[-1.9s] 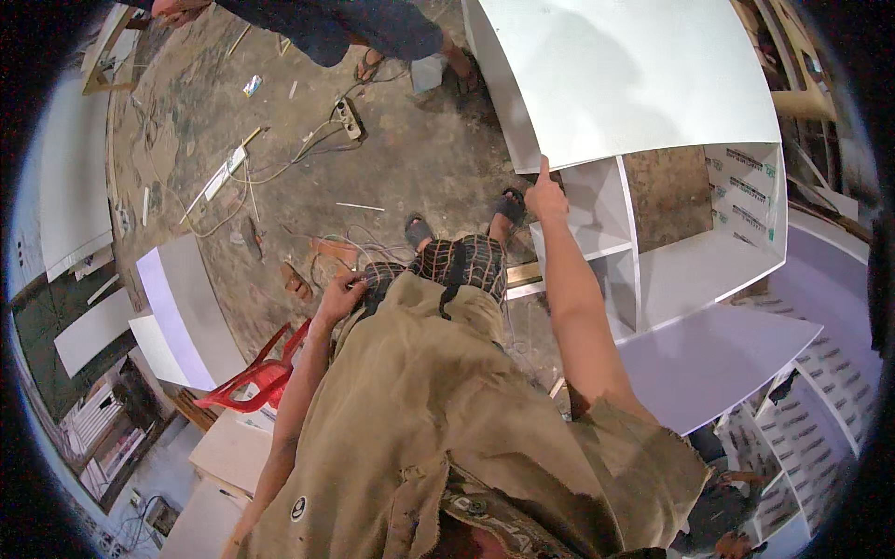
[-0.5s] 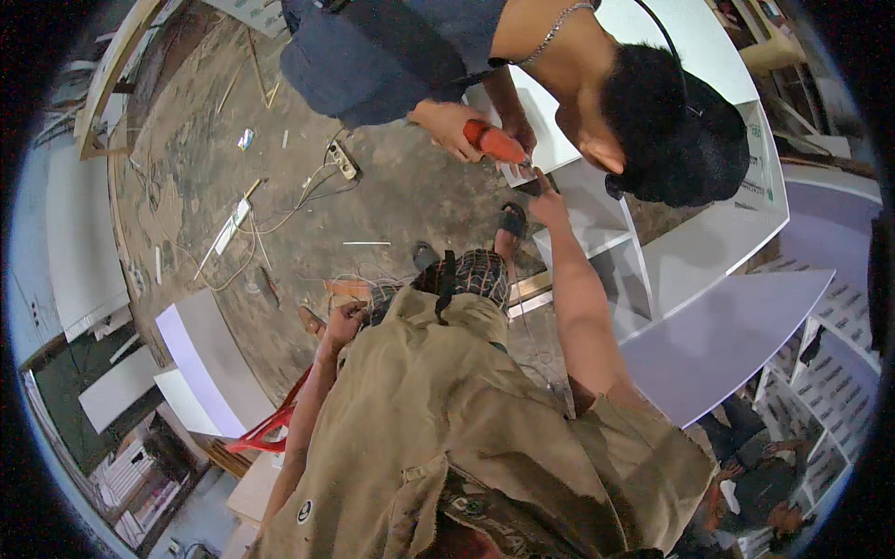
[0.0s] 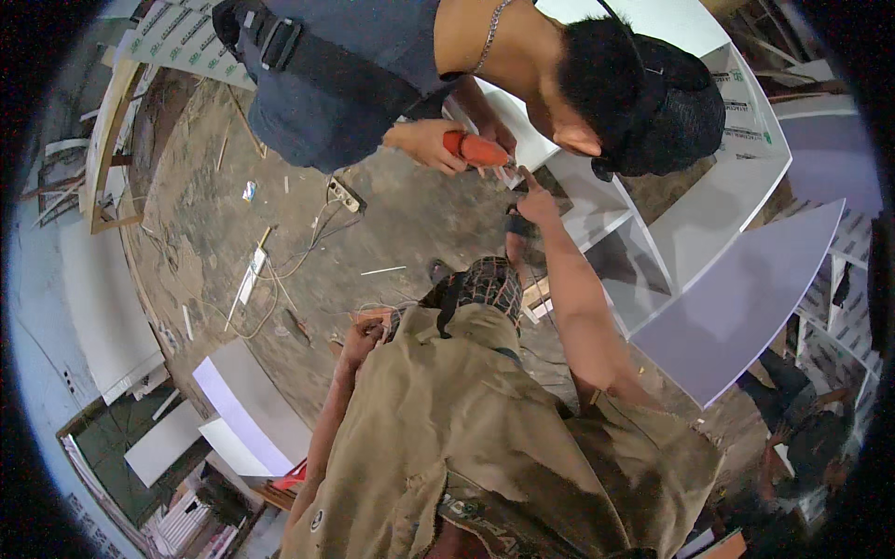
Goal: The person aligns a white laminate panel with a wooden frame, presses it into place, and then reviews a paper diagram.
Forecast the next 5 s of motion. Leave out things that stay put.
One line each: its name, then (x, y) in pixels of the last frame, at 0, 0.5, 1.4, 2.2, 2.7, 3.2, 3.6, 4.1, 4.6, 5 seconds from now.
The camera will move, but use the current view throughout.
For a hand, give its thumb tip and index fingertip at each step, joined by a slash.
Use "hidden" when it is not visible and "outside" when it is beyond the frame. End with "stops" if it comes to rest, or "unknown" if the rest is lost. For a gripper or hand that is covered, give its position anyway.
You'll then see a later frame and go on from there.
left hand: (380, 328)/(381, 320) (480, 155)/(492, 111) (516, 162)/(522, 132) (528, 170)/(534, 141) (471, 217)/(488, 186) (405, 293)/(403, 278) (387, 260)/(386, 249) (409, 261)/(409, 249) (401, 265)/(401, 255) (412, 262)/(412, 251)

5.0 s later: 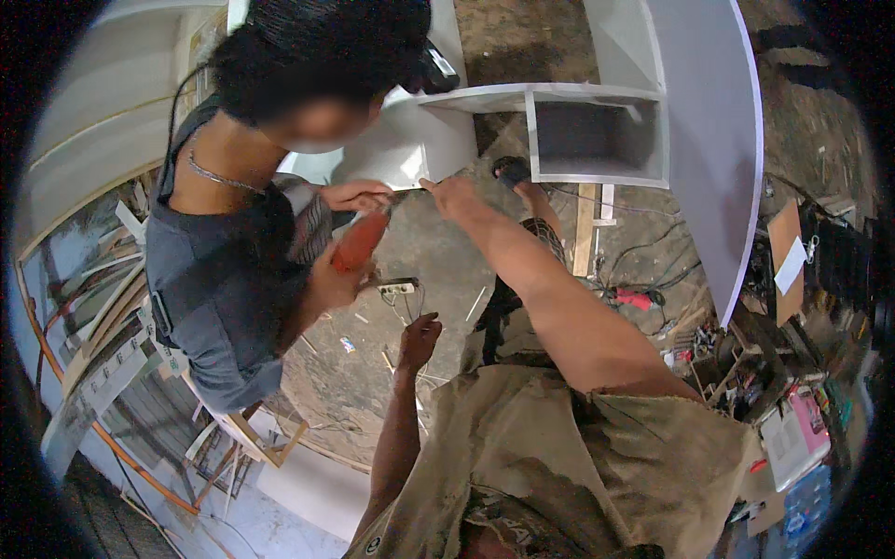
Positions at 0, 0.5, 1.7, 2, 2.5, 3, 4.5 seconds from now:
left hand: (439, 324)/(435, 315) (448, 334)/(443, 321) (452, 321)/(452, 313) (417, 302)/(416, 289) (410, 291)/(411, 281) (327, 289)/(334, 282) (246, 255)/(256, 260)
right hand: (445, 202)/(421, 180) (449, 205)/(438, 183) (556, 235)/(559, 237) (444, 180)/(445, 172) (353, 166)/(354, 151) (369, 183)/(370, 149) (291, 156)/(314, 133)

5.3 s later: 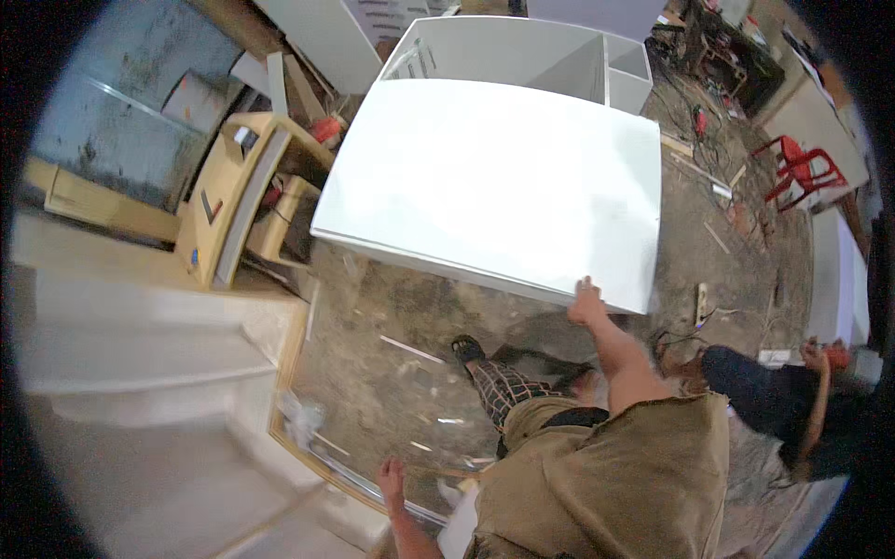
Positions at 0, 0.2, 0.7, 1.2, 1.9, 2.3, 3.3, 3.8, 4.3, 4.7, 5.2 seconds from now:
large white laminate panel: (496, 182) (496, 182) (496, 182) (473, 180) (439, 192) (476, 200) (424, 182) (424, 183) (477, 187) (465, 168) (460, 167)
left hand: (394, 459)/(396, 457) (348, 405)/(350, 405) (327, 248)/(320, 245) (338, 231)/(330, 227) (333, 223)/(324, 228) (334, 230)/(326, 234) (337, 233)/(321, 233) (331, 235)/(321, 235) (335, 231)/(320, 231) (336, 237)/(330, 236) (337, 238)/(332, 239)
right hand: (575, 304)/(584, 281) (575, 284)/(584, 276) (494, 253)/(513, 253) (396, 254)/(419, 263) (388, 247)/(407, 257) (385, 246)/(406, 256) (386, 281)/(398, 284) (391, 274)/(397, 276) (406, 262)/(416, 267) (405, 254)/(420, 265) (404, 252)/(420, 267)

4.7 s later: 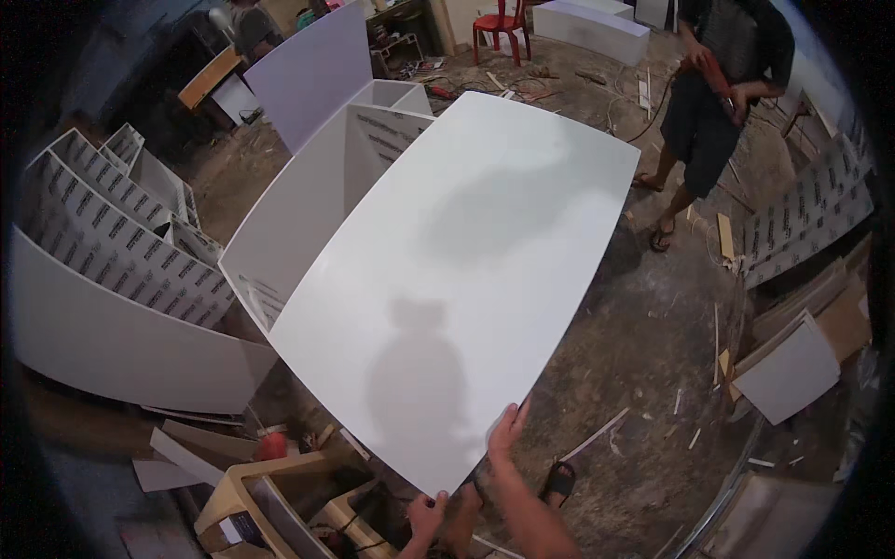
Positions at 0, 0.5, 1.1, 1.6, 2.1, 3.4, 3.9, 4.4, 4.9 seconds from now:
large white laminate panel: (454, 273) (455, 278) (448, 272) (427, 290) (431, 335) (447, 289) (454, 291) (446, 296) (451, 281)
left hand: (445, 493)/(436, 501) (448, 492)/(442, 499) (449, 492)/(438, 501) (444, 493)/(437, 491) (450, 495)/(450, 492) (284, 328)/(272, 323) (276, 318)/(270, 327) (272, 319)/(266, 323) (281, 329)/(272, 323)
right hand: (514, 403)/(528, 393) (512, 403)/(533, 392) (505, 412)/(531, 399) (457, 491)/(481, 467) (469, 482)/(485, 460) (433, 506)/(444, 497) (435, 505)/(439, 502) (430, 508)/(435, 504) (447, 507)/(453, 505)

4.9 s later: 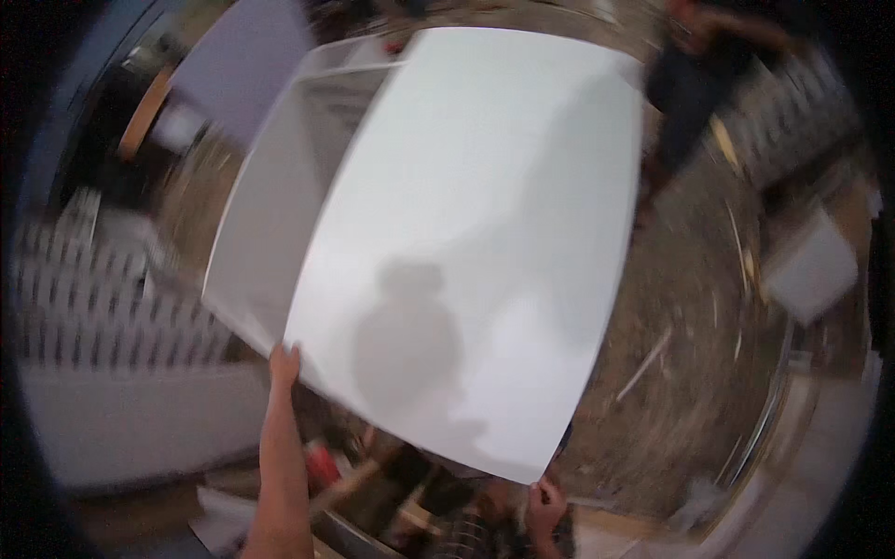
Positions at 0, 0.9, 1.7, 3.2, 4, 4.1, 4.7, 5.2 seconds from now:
large white laminate panel: (475, 238) (432, 244) (422, 237) (425, 252) (426, 258) (427, 257) (427, 232) (422, 248)
left hand: (298, 347)/(286, 343) (317, 356)/(306, 348) (311, 361)/(303, 353) (312, 354)/(305, 342) (316, 367)/(316, 366) (321, 373)/(323, 373) (407, 416)/(400, 393) (405, 412)/(402, 377)
right hand: (537, 487)/(542, 482) (590, 500)/(604, 498) (590, 488)/(600, 490) (598, 484)/(594, 484) (580, 474)/(575, 478) (576, 475)/(577, 476) (523, 445)/(518, 418) (490, 453)/(496, 418)

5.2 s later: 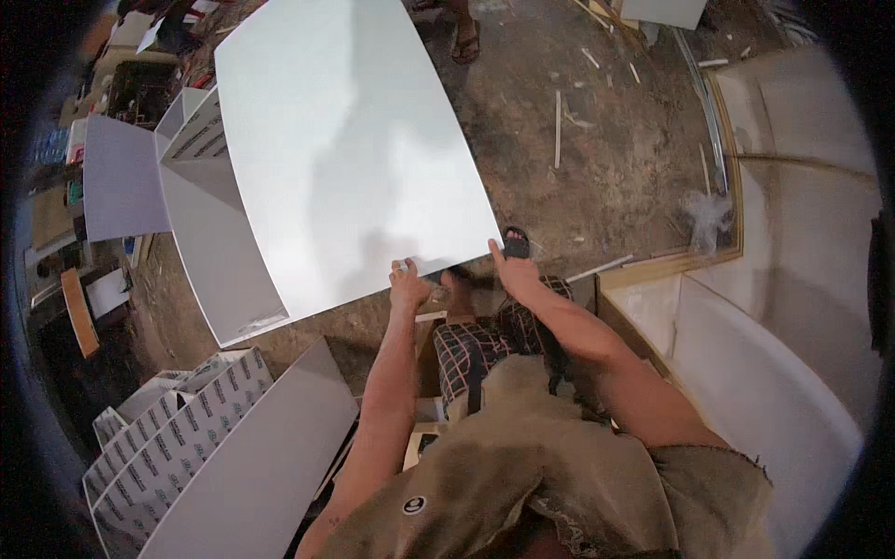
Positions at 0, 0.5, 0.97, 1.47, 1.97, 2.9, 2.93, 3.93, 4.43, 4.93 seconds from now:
large white laminate panel: (350, 154) (370, 153) (379, 158) (385, 136) stops
left hand: (426, 284)/(405, 261) (449, 291)/(433, 259) (469, 297)/(465, 287) (430, 342)/(436, 339) (346, 398)/(350, 394) (332, 399)/(336, 395) (331, 398)/(335, 394) (318, 387)/(322, 384) (287, 381)/(293, 381) (250, 354)/(256, 353)
right hand: (510, 269)/(494, 239) (512, 279)/(517, 246) (573, 293)/(573, 281) (519, 266)/(513, 247) (379, 307)/(370, 277) (406, 321)/(397, 294) (416, 318)/(408, 291) (391, 229)/(397, 191) (362, 335)/(374, 327) (376, 321)/(377, 316)

